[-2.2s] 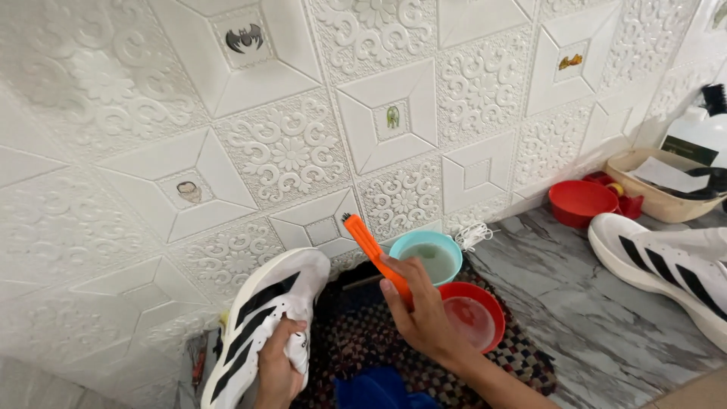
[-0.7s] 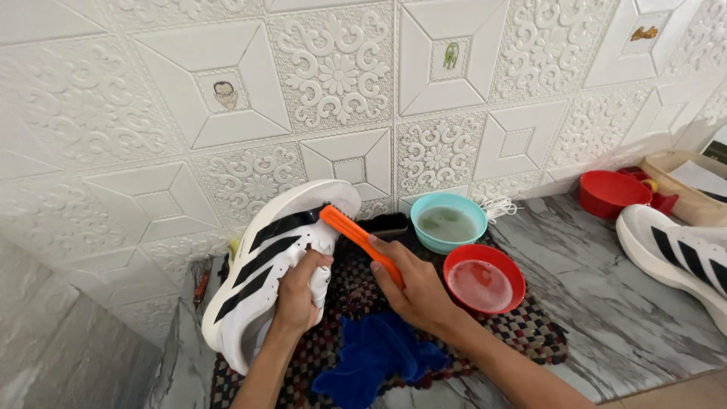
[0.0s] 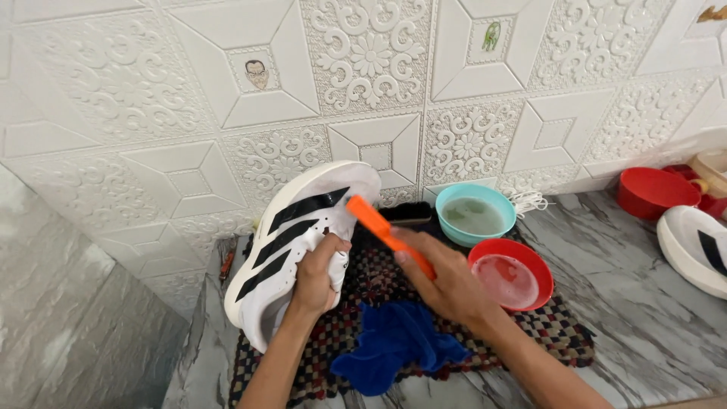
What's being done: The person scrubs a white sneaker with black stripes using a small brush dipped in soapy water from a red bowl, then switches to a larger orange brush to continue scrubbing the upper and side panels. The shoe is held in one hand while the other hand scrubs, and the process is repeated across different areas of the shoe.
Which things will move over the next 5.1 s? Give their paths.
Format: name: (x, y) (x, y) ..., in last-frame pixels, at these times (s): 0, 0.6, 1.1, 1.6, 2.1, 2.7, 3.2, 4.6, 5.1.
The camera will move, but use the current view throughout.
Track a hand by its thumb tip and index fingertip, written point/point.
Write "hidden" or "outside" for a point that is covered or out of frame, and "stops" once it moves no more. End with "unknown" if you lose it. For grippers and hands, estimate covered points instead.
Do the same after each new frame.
orange scrub brush: (389, 235) (403, 214) (458, 183) (432, 187) (505, 238) (539, 269) (416, 227) (374, 224) (370, 238)
left hand: (350, 240)/(333, 259) (357, 242)/(339, 260) (343, 236)/(330, 251) (339, 235)/(327, 246) (343, 233)/(321, 250) (348, 239)/(334, 245) (349, 250)/(346, 247) (348, 228)/(325, 252) (348, 236)/(332, 253)
right hand: (399, 254)/(392, 231) (411, 241)/(405, 219) (452, 211)/(466, 178) (436, 213)/(432, 188) (520, 257)/(511, 237) (559, 288)/(547, 273) (440, 255)/(432, 226) (373, 242)/(376, 226) (373, 246)/(378, 234)

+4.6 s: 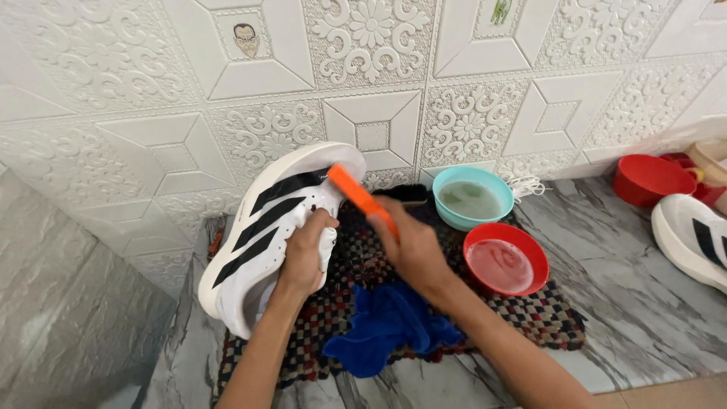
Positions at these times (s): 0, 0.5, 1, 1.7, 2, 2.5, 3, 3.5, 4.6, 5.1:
orange scrub brush: (371, 207) (366, 222) (374, 206) (362, 216) (367, 219) (390, 198) (378, 204) (375, 216) (378, 199) (405, 184)
left hand: (344, 211)/(320, 235) (344, 218)/(327, 236) (342, 218)/(321, 237) (339, 220)/(329, 228) (343, 223)/(337, 231) (348, 217)/(340, 234) (351, 221)/(351, 233) (361, 222)/(354, 232) (349, 221)/(342, 231) (353, 220)/(356, 223)
right hand: (370, 225)/(373, 209) (369, 229)/(375, 217) (373, 222)/(381, 214) (365, 224)/(375, 216) (369, 230)/(380, 222) (391, 208)/(400, 214) (374, 221)/(380, 211) (374, 229)/(380, 217) (376, 216)/(381, 207) (400, 197)/(402, 197)

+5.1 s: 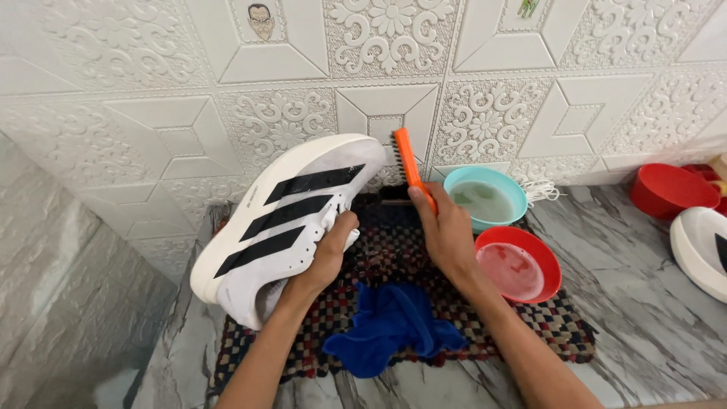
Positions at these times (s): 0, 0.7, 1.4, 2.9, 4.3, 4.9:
white sneaker with black stripes: (284, 222) (286, 223) (282, 223) (273, 224) (274, 221) (228, 214)
orange scrub brush: (415, 178) (367, 205) (387, 182) (375, 204) (378, 196) (380, 229)
left hand: (360, 213)/(362, 217) (354, 218)/(335, 232) (350, 208)/(325, 229) (350, 206)/(333, 222) (344, 209)/(327, 223) (286, 188)/(277, 202)
right hand: (409, 192)/(410, 192) (371, 217)/(378, 207) (378, 206)/(387, 197) (371, 220)/(380, 212) (371, 216)/(381, 208) (379, 238)/(384, 232)

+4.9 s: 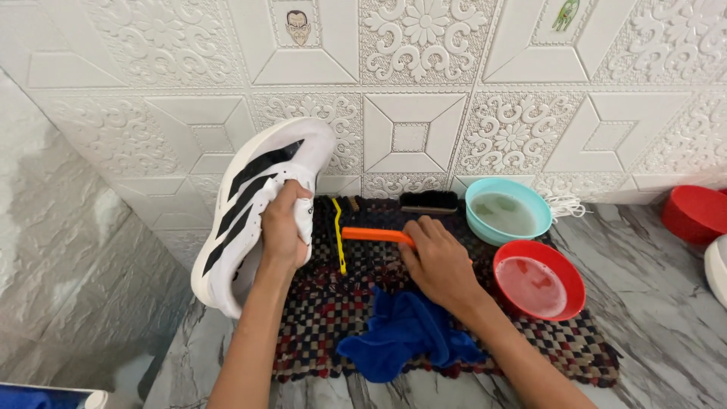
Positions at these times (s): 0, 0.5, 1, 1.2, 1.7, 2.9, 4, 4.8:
white sneaker with black stripes: (256, 210) (265, 207) (271, 194) (276, 185) (400, 248) (399, 242) (406, 246) (398, 245)
orange scrub brush: (401, 236) (392, 252) (392, 252) (392, 252) hidden (563, 291) (493, 152) (483, 181)
left hand: (313, 190)/(303, 202) (308, 191)/(297, 196) (300, 192)/(293, 193) (268, 196)/(268, 181) (370, 246)/(392, 225) (378, 211)/(397, 205) (387, 225)/(403, 216) (371, 220)/(394, 212)
right hand: (400, 245)/(405, 239) (395, 399)/(383, 404) outside (399, 235)/(415, 226) (410, 238)/(412, 222) (591, 298)/(580, 285) (462, 158)/(509, 155) (494, 170)/(503, 167)

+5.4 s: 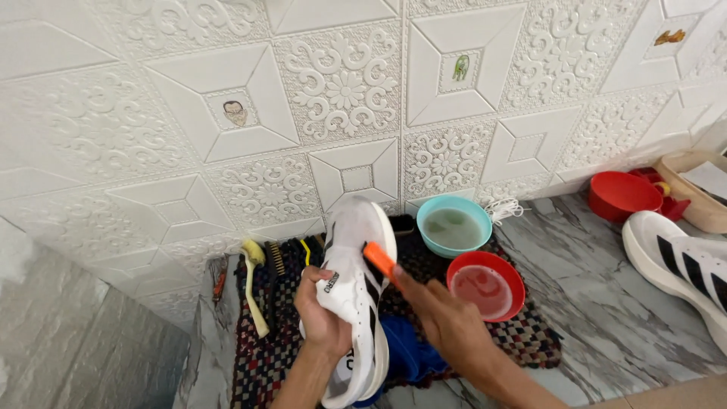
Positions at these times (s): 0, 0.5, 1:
orange scrub brush: (400, 278) (396, 281) (417, 235)
right hand: (415, 294)/(401, 262) (411, 298)/(405, 264) (399, 224)/(434, 225)

